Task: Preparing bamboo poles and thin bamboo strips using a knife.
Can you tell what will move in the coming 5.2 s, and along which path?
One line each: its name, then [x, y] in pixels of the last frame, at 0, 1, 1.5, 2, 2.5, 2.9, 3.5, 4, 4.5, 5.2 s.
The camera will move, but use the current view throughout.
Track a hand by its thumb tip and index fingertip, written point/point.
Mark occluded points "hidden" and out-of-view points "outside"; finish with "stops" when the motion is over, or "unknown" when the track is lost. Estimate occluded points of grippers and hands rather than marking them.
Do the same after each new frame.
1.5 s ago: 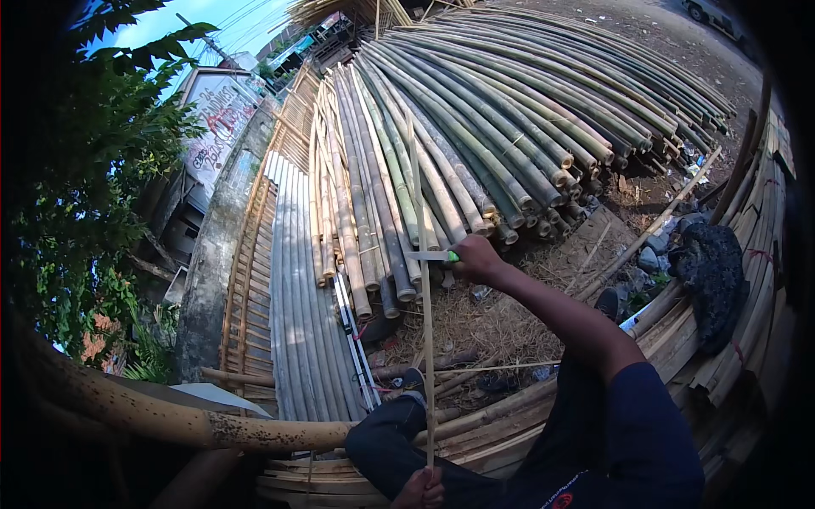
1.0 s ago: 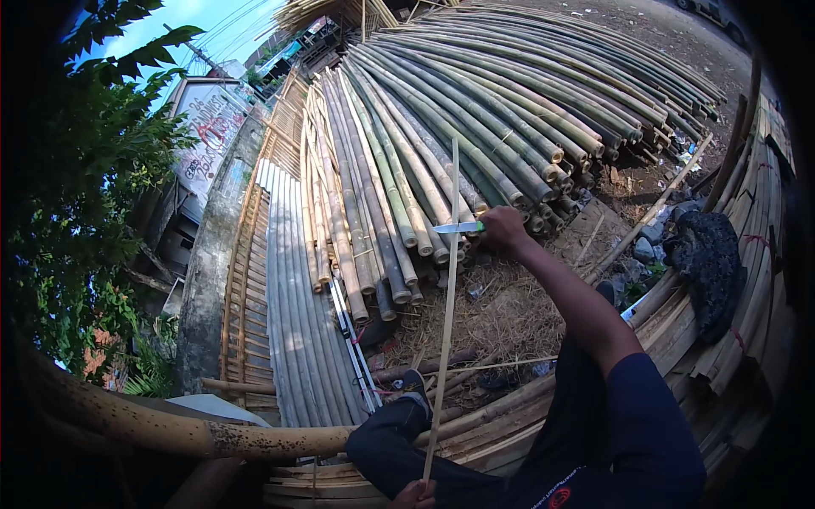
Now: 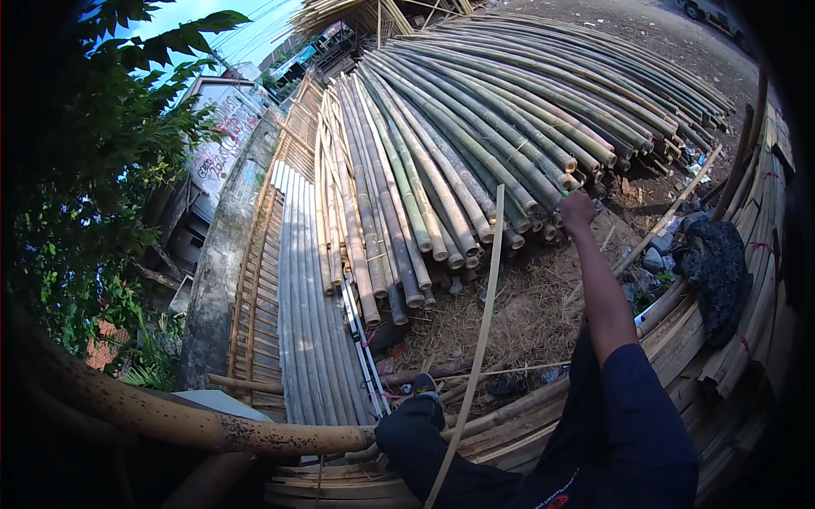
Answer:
green-handled knife: [562, 191] [433, 310] [543, 208] [465, 296] [487, 272] [486, 251] [469, 292] [504, 229] [469, 291] [519, 214]
long thin bamboo strip: [481, 346] [440, 287] [498, 288] [462, 285] [472, 291] [482, 292] [470, 293] [492, 280] [461, 280] [496, 250]
left hand: outside [455, 345]/[450, 357] [483, 354]/[479, 368] [473, 342]/[467, 352] [484, 342]/[478, 355] [490, 346]/[479, 356] [483, 344]/[474, 354] [494, 351]/[490, 361] [480, 340]/[473, 349] [495, 358]/[482, 370]
right hand: [567, 194]/[572, 197] [457, 307]/[461, 300] [555, 215]/[561, 214] [479, 292]/[486, 291] [498, 272]/[507, 271] [499, 256]/[505, 254] [483, 286]/[490, 284] [512, 236]/[521, 237] [484, 282]/[489, 280] [528, 219]/[535, 220]

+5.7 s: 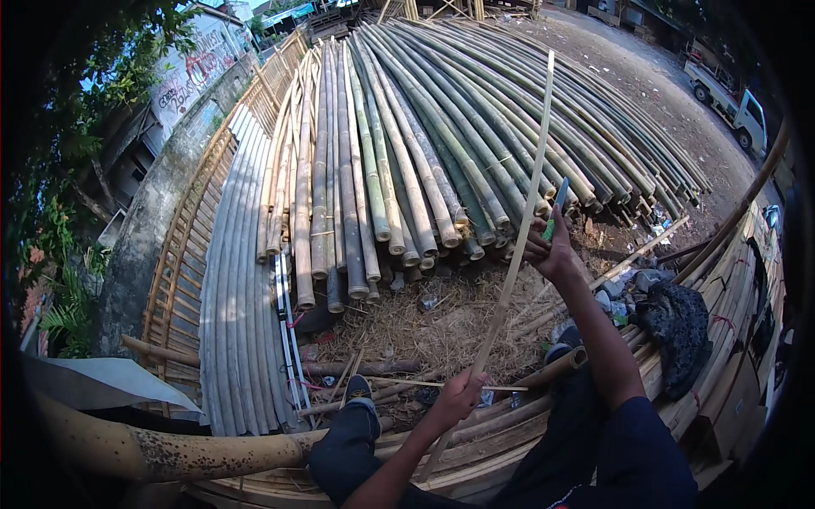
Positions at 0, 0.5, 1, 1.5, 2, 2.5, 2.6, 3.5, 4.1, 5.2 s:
green-handled knife: [555, 213] [470, 265] [428, 333] [432, 304] [451, 297] [441, 310] [429, 338] [445, 288] [567, 227] [481, 255]
long thin bamboo strip: [513, 270] [453, 296] [435, 311] [435, 313] [435, 296] [428, 300] [429, 303] [447, 318] [542, 326] [449, 366]
left hand: [482, 371]/[482, 384] [457, 341]/[465, 348] [457, 348]/[443, 352] [461, 351]/[447, 353] [453, 359]/[439, 360] [448, 354]/[436, 354] [451, 355]/[438, 354] [466, 376]/[449, 375] [472, 465]/[463, 469] [444, 491]/[446, 500]
right hand: [550, 205]/[535, 217] [457, 276]/[461, 288] [447, 331]/[454, 328] [452, 294]/[459, 293] [462, 302]/[471, 296] [454, 317]/[462, 310] [443, 343]/[450, 335] [460, 290]/[468, 290] [568, 233]/[572, 238] [484, 273]/[489, 272]

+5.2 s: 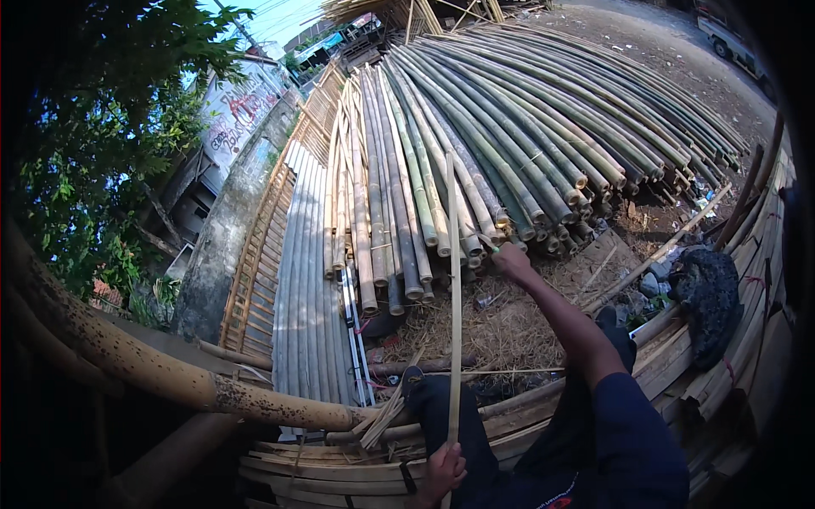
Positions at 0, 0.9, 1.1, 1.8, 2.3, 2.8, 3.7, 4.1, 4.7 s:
green-handled knife: [489, 244] [439, 323] [447, 289] [455, 285] [421, 361] [456, 271] [436, 327] [488, 237] [449, 288]
long thin bamboo strip: [456, 331] [435, 343] [437, 341] [413, 337] [418, 342] [392, 333] [433, 329] [428, 329] [440, 312]
left hand: [453, 443]/[456, 453] [441, 413]/[447, 426] [441, 416]/[447, 429] [419, 419]/[421, 432] [429, 406]/[428, 416] [411, 417]/[418, 429] [438, 403]/[441, 413] [435, 427]/[440, 432] [428, 387]/[445, 385]
right hand: [493, 259]/[499, 258] [459, 319]/[464, 315] [465, 293]/[471, 291] [479, 284]/[483, 280] [447, 354]/[454, 349] [472, 279]/[477, 276] [464, 320]/[469, 316] [499, 245]/[506, 247] [433, 295]/[437, 306]

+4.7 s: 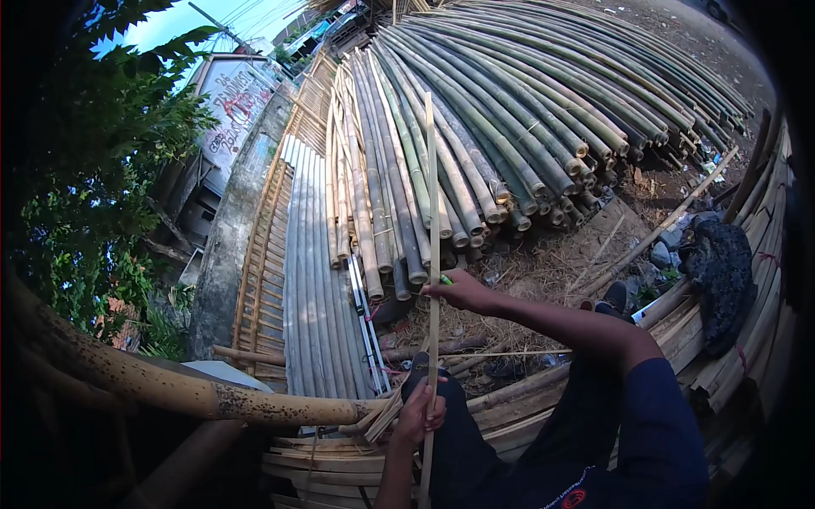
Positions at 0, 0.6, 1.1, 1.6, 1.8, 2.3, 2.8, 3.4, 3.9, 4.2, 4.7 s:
green-handled knife: [442, 277] [429, 343] [445, 237] [489, 194] [485, 201] [451, 230] [465, 227] [452, 266] [453, 251] [485, 204] [560, 193]
long thin bamboo strip: [434, 303] [429, 311] [439, 320] [456, 326] [418, 316] [386, 304] [454, 336] [439, 336] [461, 336] [490, 342] [456, 344]
left hand: [424, 381]/[443, 378] [430, 358]/[437, 378] [437, 372]/[445, 392] [442, 386]/[447, 408] [416, 361]/[422, 381] [379, 349]/[387, 372] [425, 450]/[428, 470] [436, 458]/[442, 477] [451, 467]/[455, 487] [459, 476]/[462, 496] [442, 484]/[449, 503]
right hand: [425, 286]/[431, 296] [452, 332]/[457, 325] [465, 243]/[471, 241] [505, 203]/[511, 202] [501, 208]/[506, 207] [467, 237]/[471, 233] [480, 230]/[485, 228] [467, 260]/[473, 257] [470, 249]/[475, 246] [495, 215]/[499, 213] [560, 201]/[564, 200]

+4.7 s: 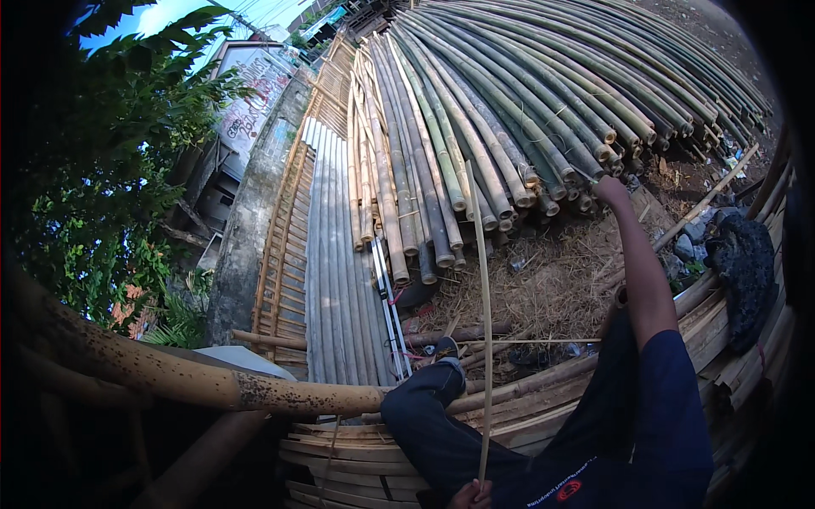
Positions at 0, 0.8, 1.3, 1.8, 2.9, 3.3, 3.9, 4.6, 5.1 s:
green-handled knife: [590, 178] [479, 226] [483, 269] [530, 205] [498, 238] [491, 269] [495, 258] [499, 201] [490, 259]
long thin bamboo strip: [488, 331] [478, 303] [487, 286] [508, 285] [493, 271] [482, 283] [491, 300] [488, 284] [478, 287]
left hand: [470, 477]/[476, 496] [472, 345]/[489, 352] [498, 293]/[496, 301] [518, 315]/[515, 321] [496, 298]/[502, 311] [492, 290]/[491, 301] [502, 307]/[501, 318] [483, 300]/[493, 314] [485, 285]/[485, 298]
right hand: [590, 187]/[594, 186] [468, 226]/[474, 243] [497, 268]/[506, 265] [538, 213]/[546, 215] [480, 240]/[491, 246] [497, 272]/[508, 269] [508, 251]/[515, 252] [496, 207]/[505, 221] [497, 259]/[509, 258]

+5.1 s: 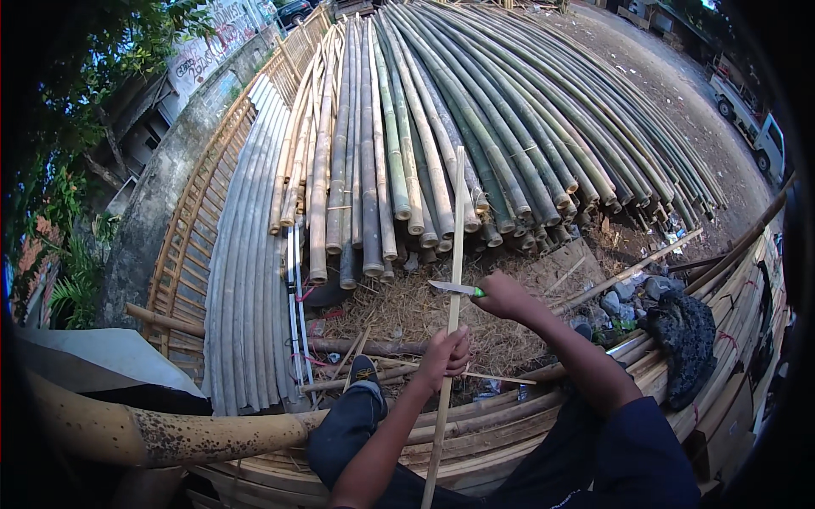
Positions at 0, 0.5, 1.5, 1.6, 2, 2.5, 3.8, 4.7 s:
green-handled knife: [463, 290] [495, 246] [486, 262] [478, 274] [460, 304] [559, 212] [581, 217] [548, 205]
long thin bamboo strip: [453, 324] [478, 337] [472, 335] [464, 338] [464, 338] [486, 344] [523, 355] [512, 352]
left hand: [463, 324]/[460, 338] [494, 361]/[478, 365] [474, 338]/[485, 350] [469, 329]/[479, 339] [473, 324]/[476, 337] [481, 349]/[492, 366] [503, 380]/[507, 396] [496, 366]/[500, 382]
right hand: [473, 292]/[484, 294] [509, 256]/[515, 257] [477, 276]/[481, 286] [474, 286]/[480, 298] [477, 303]/[484, 300] [552, 219]/[557, 229] [573, 221]/[577, 226] [549, 227]/[554, 234]

